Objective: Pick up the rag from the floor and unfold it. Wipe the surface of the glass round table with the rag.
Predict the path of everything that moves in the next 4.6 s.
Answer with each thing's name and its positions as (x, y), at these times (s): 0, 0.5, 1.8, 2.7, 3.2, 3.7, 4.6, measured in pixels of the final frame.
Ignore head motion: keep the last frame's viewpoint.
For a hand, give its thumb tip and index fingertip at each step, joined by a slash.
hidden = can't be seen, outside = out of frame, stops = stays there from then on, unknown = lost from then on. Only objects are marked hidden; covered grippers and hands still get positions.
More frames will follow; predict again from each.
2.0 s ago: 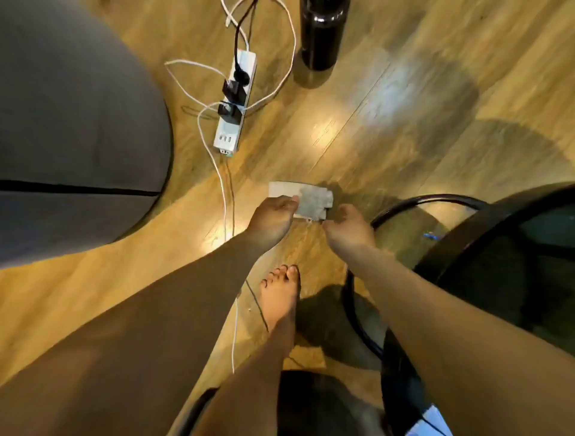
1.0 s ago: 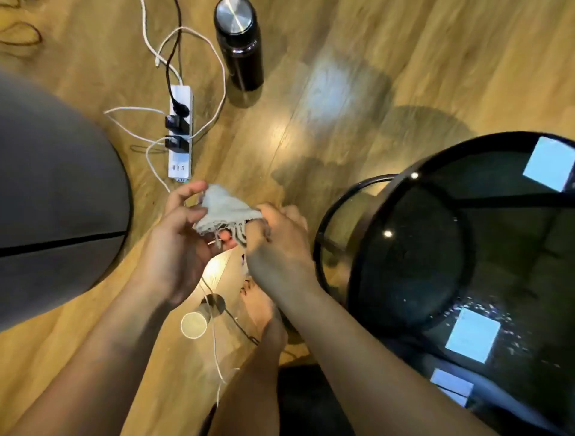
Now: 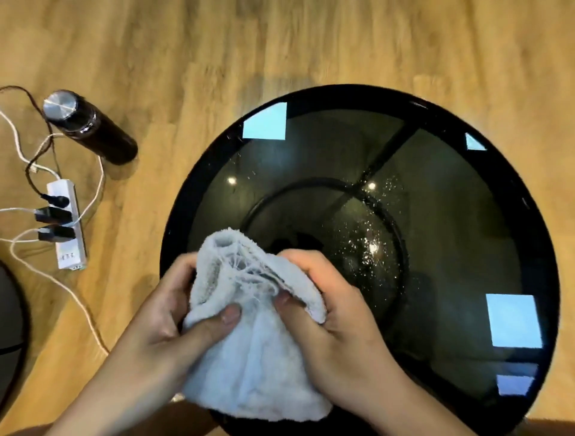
light gray cloth rag: (253, 331) outside (491, 327) (489, 322) (506, 356) (257, 422) (277, 421)
left hand: (252, 311)/(239, 265) outside (273, 369)/(252, 313) (245, 349)/(236, 298) (235, 345)/(231, 300) (237, 348)/(235, 302) (223, 351)/(224, 300)
right hand: (271, 294)/(264, 272) outside (521, 322)/(519, 309) (447, 344)/(458, 319) (505, 367)/(503, 343) outside/(277, 428) outside/(265, 383)

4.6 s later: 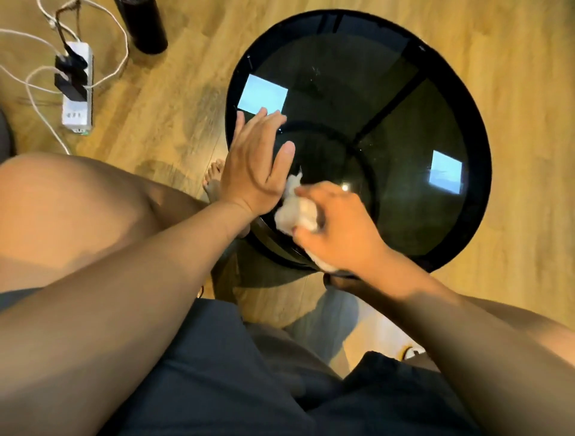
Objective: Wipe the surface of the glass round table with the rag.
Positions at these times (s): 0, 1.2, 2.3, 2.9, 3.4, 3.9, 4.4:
light gray cloth rag: (297, 216) (337, 221) (461, 229) (431, 226) (423, 224) (410, 200) (258, 162)
left hand: (284, 138)/(280, 120) (302, 151)/(291, 121) (299, 155)/(289, 127) (298, 152)/(287, 126) (298, 151)/(287, 125) (290, 146)/(285, 124) (237, 100)/(241, 86)
right hand: (295, 227)/(293, 191) (340, 240)/(331, 215) (449, 211)/(459, 200) (412, 235)/(428, 228) (438, 189)/(447, 185) (424, 180)/(432, 171) (254, 183)/(253, 151)

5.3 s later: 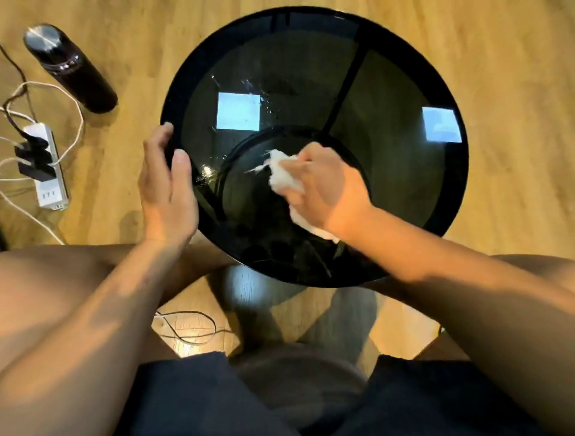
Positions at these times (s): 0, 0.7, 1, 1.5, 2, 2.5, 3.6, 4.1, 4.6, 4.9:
light gray cloth rag: (287, 184) (264, 280) (391, 211) (378, 199) (333, 236) (340, 214) (291, 218) (369, 139) (338, 144) (305, 109)
left hand: (179, 155)/(174, 131) (216, 155)/(212, 124) (228, 167)/(221, 140) (235, 170)/(229, 147) (235, 171)/(227, 144) (237, 170)/(227, 146) (224, 165)/(213, 137) (220, 161)/(205, 133) (213, 162)/(193, 132) (224, 165)/(199, 128)
right hand: (299, 176)/(304, 160) (239, 266)/(244, 248) (381, 164)/(372, 162) (352, 168)/(345, 162) (327, 194)/(331, 201) (328, 189)/(331, 196) (257, 229)/(244, 198) (361, 112)/(371, 102) (344, 133)/(343, 107) (293, 109)/(302, 95)

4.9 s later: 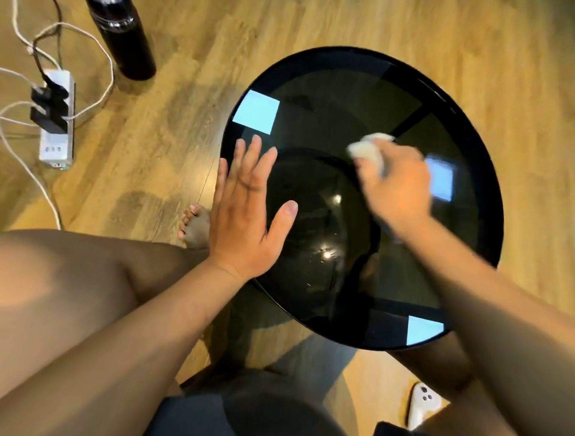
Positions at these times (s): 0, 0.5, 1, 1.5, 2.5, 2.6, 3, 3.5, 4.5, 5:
light gray cloth rag: (370, 157) (461, 182) (274, 135) (375, 120) (343, 86) (296, 106) (313, 104) (479, 202) (292, 245) (376, 288)
left hand: (287, 197)/(269, 150) (290, 198)/(276, 154) (290, 190)/(271, 141) (296, 187)/(282, 143) (288, 180)/(265, 131) (287, 178)/(264, 127) (288, 183)/(270, 135) (283, 178)/(265, 135) (304, 198)/(310, 205) (322, 217)/(328, 212)
right hand: (361, 155)/(370, 142) (456, 162)/(456, 153) (272, 142)/(264, 124) (355, 121)/(361, 113) (314, 52)/(323, 53) (256, 77)/(263, 73) (286, 69)/(290, 64) (479, 177)/(492, 190) (331, 221)/(305, 206) (424, 266)/(421, 242)

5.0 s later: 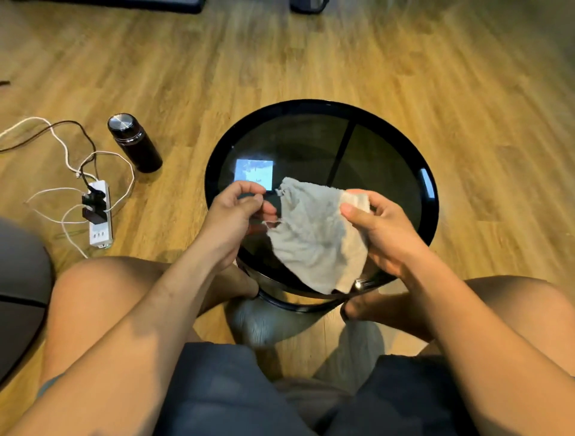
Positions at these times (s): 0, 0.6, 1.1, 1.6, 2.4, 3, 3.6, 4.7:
light gray cloth rag: (316, 234) (334, 229) (296, 234) (289, 242) (227, 159) (343, 153) (411, 192) (358, 221)
left hand: (264, 196)/(268, 193) (315, 224)/(319, 226) (294, 216)/(297, 211) (276, 207)/(259, 193) (233, 180)/(210, 164) (230, 179)/(212, 162) stops
right hand: (340, 209)/(340, 198) (356, 182)/(363, 190) (304, 232)/(307, 202) (297, 249)/(303, 223) (223, 164)/(224, 145) (338, 157)/(345, 147) (414, 181)/(419, 168) (346, 219)/(349, 206)

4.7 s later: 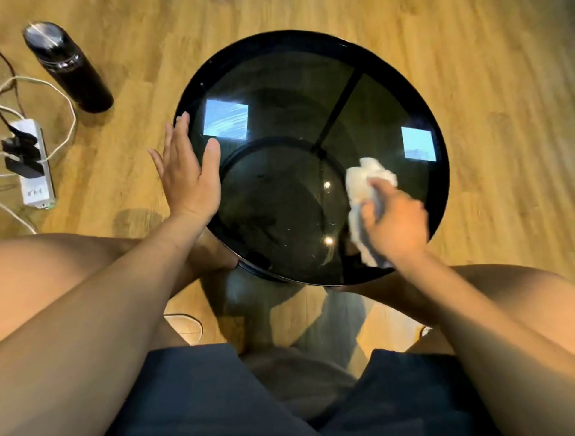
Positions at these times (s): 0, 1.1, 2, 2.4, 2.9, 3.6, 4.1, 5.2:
light gray cloth rag: (367, 202) (234, 200) (198, 95) (408, 105) (210, 90) (267, 63) (262, 62) (362, 62)
right hand: (354, 200)/(356, 182) (223, 226)/(218, 197) (216, 114)/(204, 95) (399, 86)/(406, 82) (208, 88)/(203, 68) (240, 40)/(244, 37) (243, 43)/(246, 34) (365, 67)/(372, 51)

